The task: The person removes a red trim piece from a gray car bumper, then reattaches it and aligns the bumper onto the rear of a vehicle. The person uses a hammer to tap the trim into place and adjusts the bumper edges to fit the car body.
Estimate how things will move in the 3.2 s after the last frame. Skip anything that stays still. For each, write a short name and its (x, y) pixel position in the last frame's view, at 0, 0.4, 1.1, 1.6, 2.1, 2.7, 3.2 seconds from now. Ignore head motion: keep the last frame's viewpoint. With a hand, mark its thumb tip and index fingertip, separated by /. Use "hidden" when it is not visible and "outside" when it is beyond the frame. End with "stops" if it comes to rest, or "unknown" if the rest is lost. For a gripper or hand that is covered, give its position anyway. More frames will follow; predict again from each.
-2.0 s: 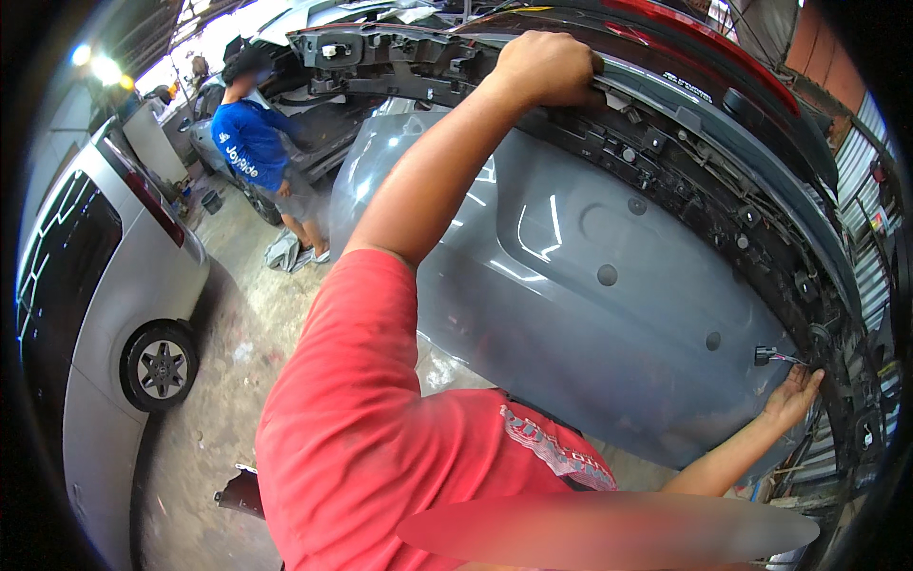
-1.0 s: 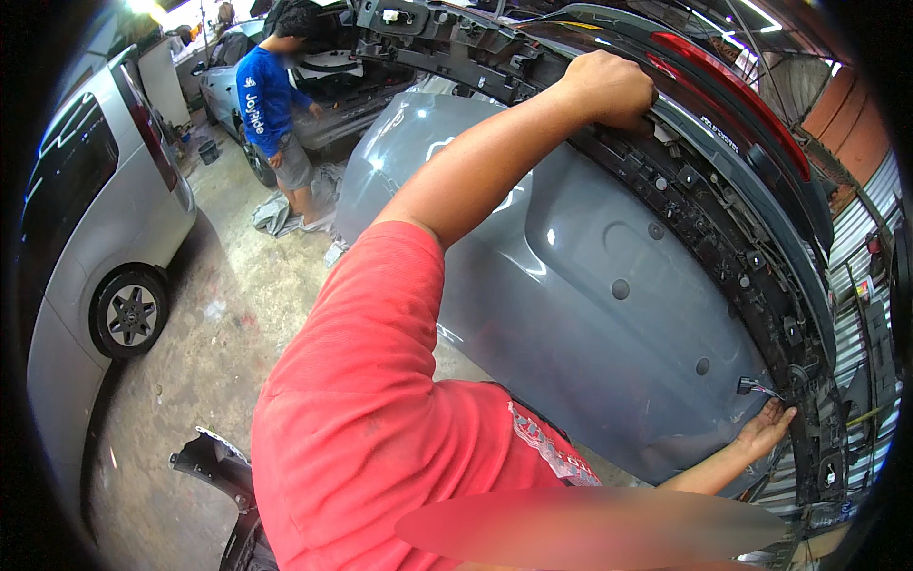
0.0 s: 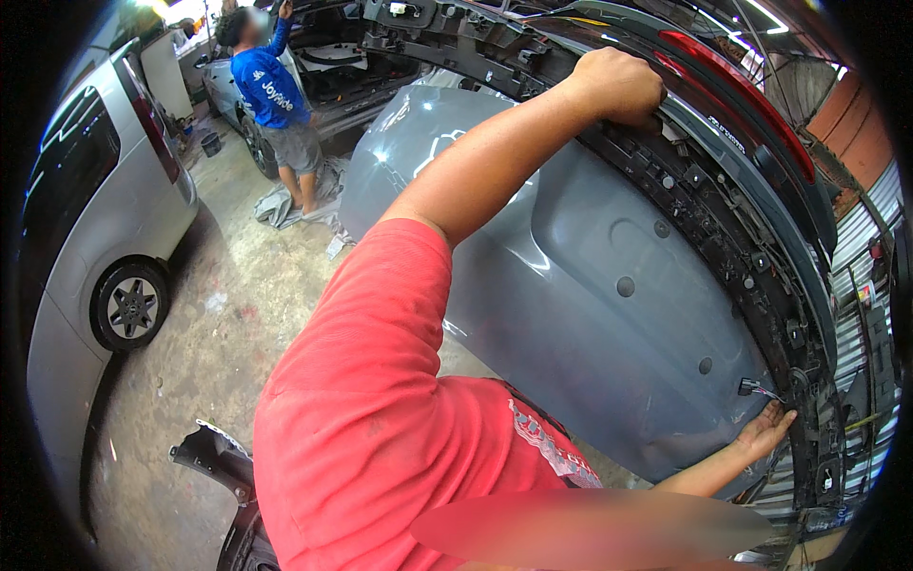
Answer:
long gray and black tailgate trim panel: (702, 188) (702, 189) (700, 190) (699, 190) (701, 185) (774, 179) (779, 161)
left hand: (649, 128)/(646, 104) (649, 127)/(646, 105) (677, 184)/(667, 136) (738, 229)/(713, 187) (732, 222)/(738, 200) (737, 129)/(739, 105) (752, 123)/(773, 115)
right hand: (795, 413)/(791, 402) (794, 413)/(790, 402) (793, 413)/(793, 401) (793, 413)/(794, 400) (795, 412)/(796, 398) (863, 357)/(862, 337) (839, 367)/(843, 342)

